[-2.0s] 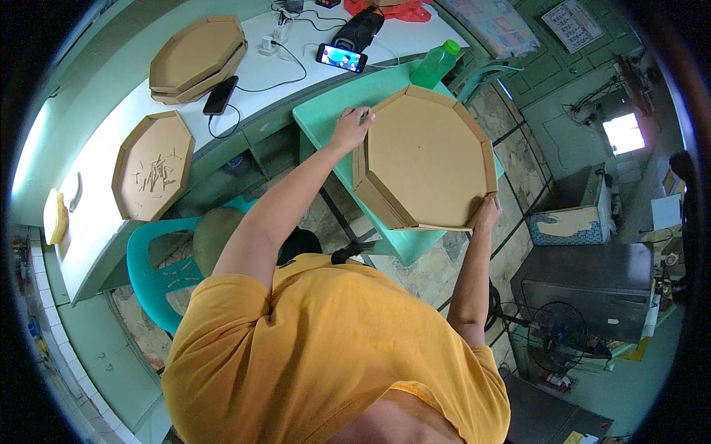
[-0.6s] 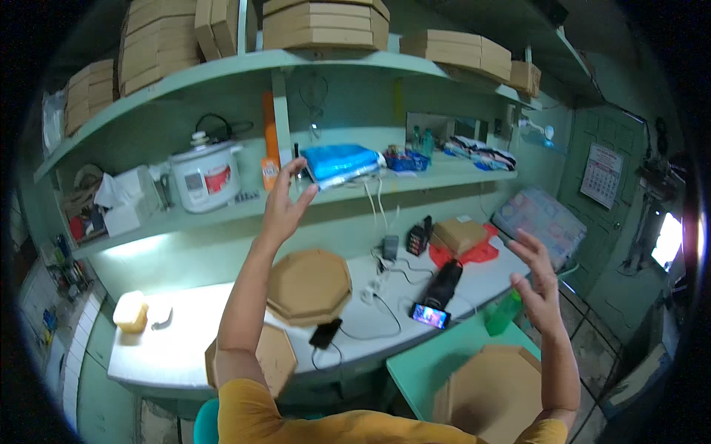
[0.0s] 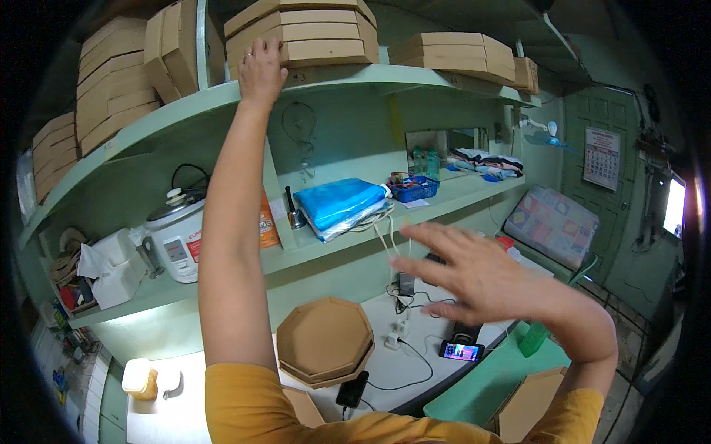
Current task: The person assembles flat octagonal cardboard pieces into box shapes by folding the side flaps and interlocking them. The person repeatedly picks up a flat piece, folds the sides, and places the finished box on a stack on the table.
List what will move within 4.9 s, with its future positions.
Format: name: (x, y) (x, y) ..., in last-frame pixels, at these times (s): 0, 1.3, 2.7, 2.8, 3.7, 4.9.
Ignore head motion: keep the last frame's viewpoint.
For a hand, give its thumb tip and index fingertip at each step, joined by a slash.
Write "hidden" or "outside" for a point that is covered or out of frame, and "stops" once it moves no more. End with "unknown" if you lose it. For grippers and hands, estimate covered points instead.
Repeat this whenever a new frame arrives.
stack of large octagonal cardboard trays: (306, 36) (304, 43) (312, 49) (316, 48) (550, 106) (636, 358)
left hand: (283, 69)/(276, 44) (255, 38)/(231, 40) (266, 60)/(266, 38) (265, 59)/(265, 35) (462, 92)/(471, 46) (569, 393)/(586, 395)
right hand: (430, 306)/(398, 258) (375, 49)/(382, 53) (369, 31)/(366, 45) (372, 27)/(370, 44) (632, 114)/(611, 111) unknown

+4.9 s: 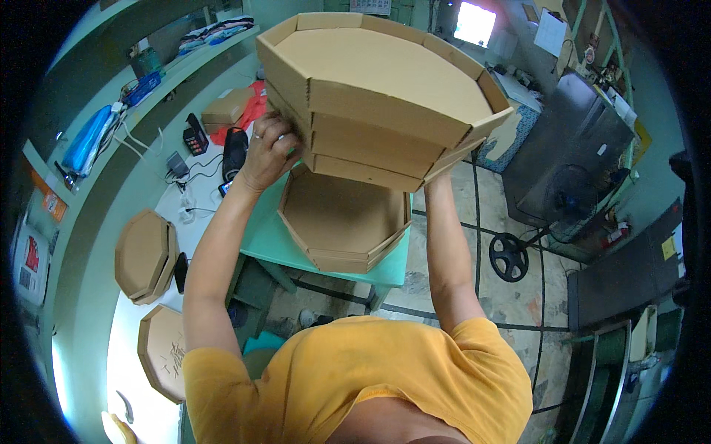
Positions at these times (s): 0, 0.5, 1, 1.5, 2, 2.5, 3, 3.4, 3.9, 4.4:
short stack of large octagonal cardboard trays: (344, 219) (344, 219) (344, 219) (344, 219) (344, 219) (344, 219) (344, 219) (344, 219) (344, 219) (340, 264)
stack of large octagonal cardboard trays: (378, 100) (333, 118) (342, 163) (354, 175) (356, 178) (350, 184) (353, 164) (355, 173) (354, 180) (349, 188)
left hand: (296, 150)/(294, 138) (225, 137)/(250, 122) (254, 178)/(268, 175) (267, 185)/(280, 192) (276, 190)/(284, 193) (254, 159)/(262, 159) (263, 142)/(273, 147) (266, 151)/(276, 155) (254, 183)/(267, 185) (286, 224)/(294, 225)
right hand: (463, 128)/(449, 113) (432, 139)/(417, 122) (414, 166)/(406, 164) (417, 177)/(412, 173) (419, 184)/(416, 180) (426, 154)/(427, 147) (430, 144)/(425, 131) (427, 151)/(425, 140) (442, 166)/(434, 170) (412, 219)/(401, 220)

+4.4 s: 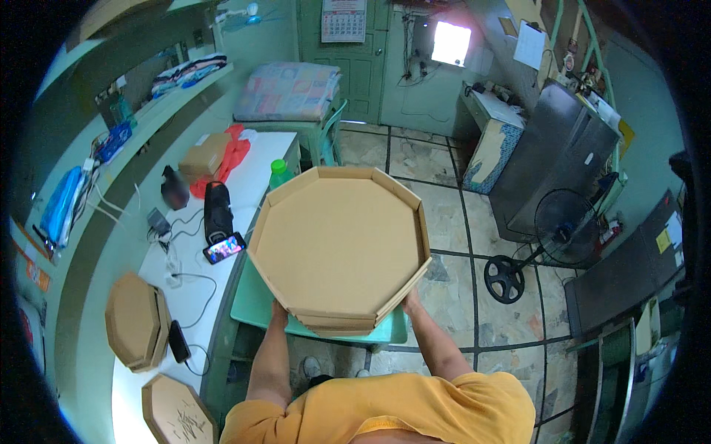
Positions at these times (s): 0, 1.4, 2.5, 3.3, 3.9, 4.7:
short stack of large octagonal cardboard trays: (339, 326) (325, 340) (237, 279) (320, 323) (343, 350) (295, 347)
stack of large octagonal cardboard trays: (340, 244) (379, 233) (206, 40) (292, 217) (319, 265) (326, 266)
left hand: (278, 287)/(286, 285) (279, 312)/(285, 300) (179, 284)/(143, 226) (238, 304)/(251, 298) (265, 321)/(274, 314) (205, 311)/(203, 315)
right hand: (409, 272)/(397, 272) (441, 270)/(424, 274) (337, 99)/(310, 114) (376, 240)/(362, 241) (393, 275)/(380, 278) (428, 255)/(419, 253)

